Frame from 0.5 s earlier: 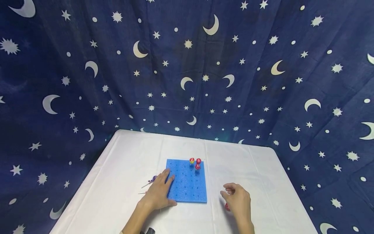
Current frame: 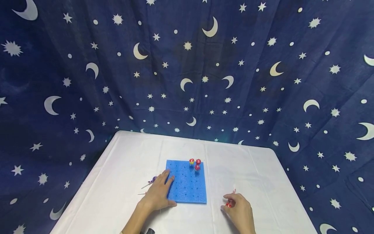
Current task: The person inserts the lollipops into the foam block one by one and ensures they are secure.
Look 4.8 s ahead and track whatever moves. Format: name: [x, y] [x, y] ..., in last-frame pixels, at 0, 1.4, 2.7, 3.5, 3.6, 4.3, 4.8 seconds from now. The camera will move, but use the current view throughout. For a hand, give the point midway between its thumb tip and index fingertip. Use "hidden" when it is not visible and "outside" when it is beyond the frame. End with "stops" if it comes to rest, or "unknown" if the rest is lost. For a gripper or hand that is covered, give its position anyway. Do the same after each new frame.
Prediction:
red lollipop: [230, 203] [232, 205] [224, 188] [215, 182] [214, 182] [211, 179] [209, 177]
right hand: [225, 205] [231, 206] [226, 189] [217, 182] [216, 182] [212, 180] [211, 178]

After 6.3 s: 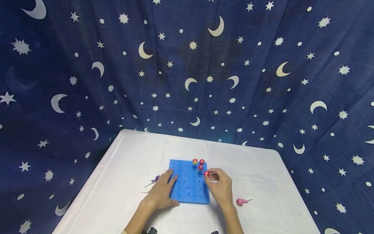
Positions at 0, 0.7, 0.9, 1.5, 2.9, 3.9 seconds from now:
red lollipop: [206, 174] [203, 171] [201, 169] [199, 167] [196, 166] [195, 166]
right hand: [207, 175] [204, 172] [203, 171] [200, 168] [197, 167] [197, 166]

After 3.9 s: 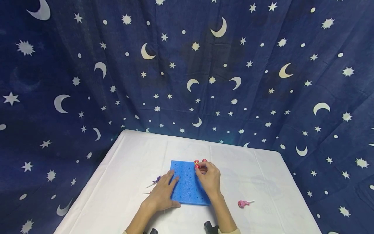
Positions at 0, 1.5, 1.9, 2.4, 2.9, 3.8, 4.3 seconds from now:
right hand: [199, 167] [203, 171] [209, 173] [218, 178] [225, 185] [234, 194] [239, 197]

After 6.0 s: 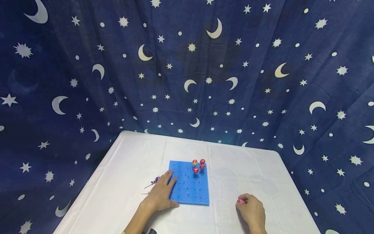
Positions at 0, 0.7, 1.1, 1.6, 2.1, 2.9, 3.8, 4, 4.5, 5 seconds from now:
pink lollipop: [241, 201] [243, 195] [243, 192] [241, 189] [238, 185] [232, 183] [229, 177] [227, 177] [222, 175] [217, 175]
right hand: [240, 204] [243, 195] [243, 192] [242, 188] [238, 186] [234, 183] [231, 179] [229, 178] [224, 177] [219, 176]

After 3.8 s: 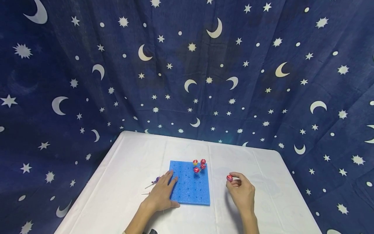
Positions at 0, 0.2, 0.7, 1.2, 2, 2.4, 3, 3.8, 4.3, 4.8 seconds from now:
pink lollipop: [230, 177] [228, 177] [223, 176] [218, 175] [212, 174] [209, 173] [205, 172] [203, 170] stops
right hand: [232, 179] [230, 179] [225, 177] [220, 176] [213, 175] [209, 174] [205, 173] [203, 172] stops

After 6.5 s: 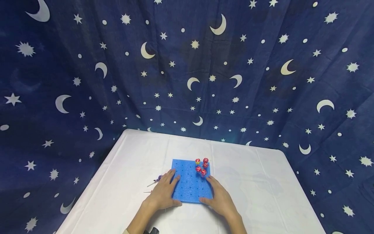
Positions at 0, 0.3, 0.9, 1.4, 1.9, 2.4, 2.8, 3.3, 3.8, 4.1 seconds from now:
purple lollipop: [160, 177] [160, 177] [160, 177] [160, 177] [161, 177] [161, 176] [160, 173] [160, 169] [162, 164] [163, 162]

